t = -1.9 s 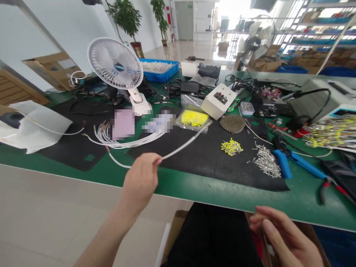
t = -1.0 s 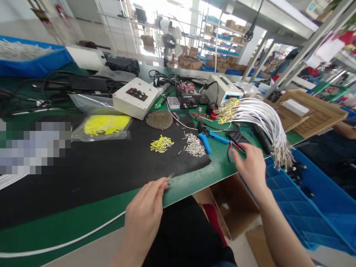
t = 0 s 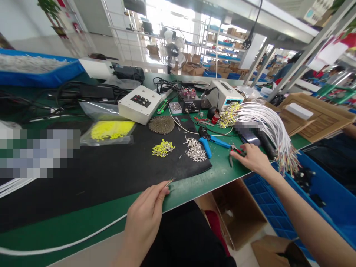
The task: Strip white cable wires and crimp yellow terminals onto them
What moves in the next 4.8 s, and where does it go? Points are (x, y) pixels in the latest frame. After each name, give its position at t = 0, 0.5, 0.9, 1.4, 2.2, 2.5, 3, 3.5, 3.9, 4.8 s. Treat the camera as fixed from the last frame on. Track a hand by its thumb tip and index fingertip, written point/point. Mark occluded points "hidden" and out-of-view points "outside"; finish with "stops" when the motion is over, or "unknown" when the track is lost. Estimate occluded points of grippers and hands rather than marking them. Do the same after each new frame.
white cable: (75, 242) (105, 243) (138, 239) (171, 220) (195, 218) (194, 219) (193, 219) (195, 222) stops
red-handled wire cutters: (235, 152) (240, 156) (250, 165) (254, 198) (259, 199) (257, 198) (258, 199) (259, 202) (259, 203) (260, 204)
left hand: (166, 193)/(170, 183) (195, 189)/(199, 192) (214, 183)/(216, 200) (238, 181)/(237, 190) (255, 189)/(253, 202) (256, 192)/(253, 206) (255, 191)/(255, 203) (256, 191)/(254, 207) (254, 194)/(250, 208) (256, 195)/(254, 208)
right hand: (234, 152)/(242, 147) (238, 162)/(244, 159) (250, 169)/(249, 167) (263, 200)/(249, 198) (264, 203)/(253, 196) (264, 205)/(253, 198) (265, 207)/(255, 201) (264, 210)/(255, 204) (262, 212)/(257, 208) (262, 214)/(255, 206)

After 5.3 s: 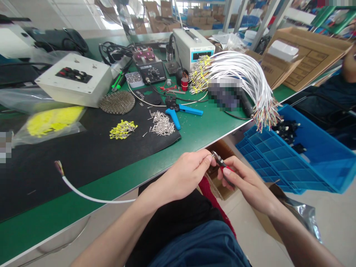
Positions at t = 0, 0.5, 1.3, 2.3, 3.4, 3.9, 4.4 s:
white cable: (129, 201) (132, 199) (133, 201) outside outside stops
red-handled wire cutters: (222, 165) (225, 163) (228, 166) hidden hidden hidden (194, 130)
blue-handled crimping tool: (176, 109) (176, 109) (176, 109) (176, 109) (172, 112) (183, 112) (165, 159)
left hand: (213, 156)/(216, 168) (218, 154)/(220, 167) (214, 155)/(217, 166) (108, 146)/(115, 140) (103, 126)/(110, 123) (65, 139)/(80, 136) (95, 161)/(106, 157)
right hand: (224, 170)/(220, 171) (229, 170)/(225, 171) (229, 171)/(227, 171) (176, 119)/(189, 102) (179, 116)/(182, 113) (187, 113)/(176, 122) (187, 156)/(144, 171)

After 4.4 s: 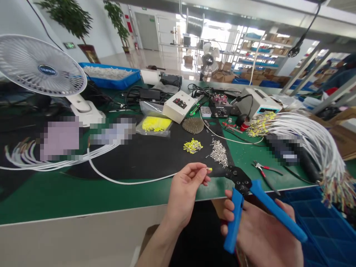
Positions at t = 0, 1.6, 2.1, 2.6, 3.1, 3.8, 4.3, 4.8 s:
white cable: (136, 183) (136, 183) (136, 183) (136, 183) (136, 183) (146, 186) (200, 181) (194, 174)
blue-handled crimping tool: (246, 189) hidden hidden (252, 237) (254, 212) (239, 174) (229, 164) (230, 163)
yellow crimp terminal: (209, 170) (242, 200) (244, 203) (238, 197) (235, 174) (232, 148) (229, 143) (225, 137)
left hand: (207, 169)/(206, 167) (236, 201)/(238, 202) (237, 202)/(242, 202) (234, 198)/(234, 195) (193, 182)/(191, 179) (200, 176)/(202, 176) (211, 183)/(211, 178) (209, 177)/(206, 172)

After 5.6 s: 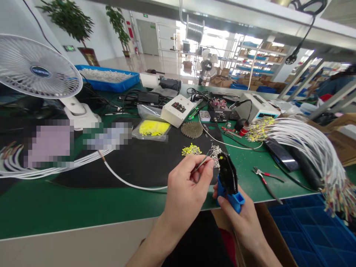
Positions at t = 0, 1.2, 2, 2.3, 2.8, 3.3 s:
white cable: (150, 189) (139, 198) (140, 193) (141, 194) (152, 192) (158, 198)
blue-handled crimping tool: (230, 185) (210, 207) (207, 207) (211, 200) (221, 184) (234, 204)
yellow crimp terminal: (221, 156) (203, 179) (201, 181) (205, 175) (215, 162) (227, 176)
left hand: (212, 164)/(212, 165) (194, 186)/(195, 188) (193, 184)/(195, 186) (196, 181)/(200, 179) (213, 168)/(214, 168) (218, 186)/(225, 180)
right hand: (220, 196)/(217, 189) (211, 215)/(207, 192) (210, 217)/(207, 197) (209, 209)/(207, 194) (212, 188)/(214, 195) (226, 222)/(217, 205)

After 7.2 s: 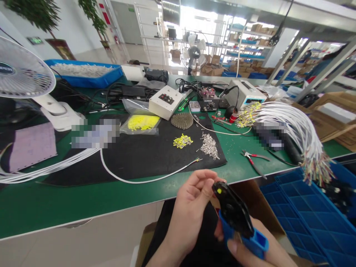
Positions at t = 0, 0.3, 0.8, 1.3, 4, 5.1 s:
white cable: (142, 182) (142, 182) (141, 182) (149, 182) hidden (132, 166)
blue-handled crimping tool: hidden (237, 198) (240, 184) (229, 155) (219, 152) (218, 165)
yellow crimp terminal: hidden hidden (225, 158) (222, 130) (215, 132) (211, 145)
left hand: (214, 182)/(215, 178) (194, 179)/(194, 175) (193, 166)/(193, 162) (196, 167)/(197, 167) unknown

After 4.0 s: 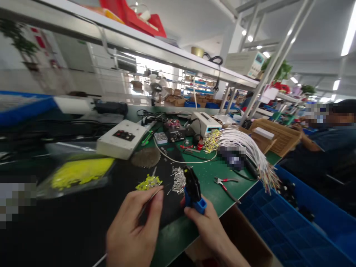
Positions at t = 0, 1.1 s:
blue-handled crimping tool: (194, 194) (196, 212)
yellow crimp terminal: (186, 171) (185, 187)
right hand: (186, 210)/(183, 203) (186, 226)/(184, 221)

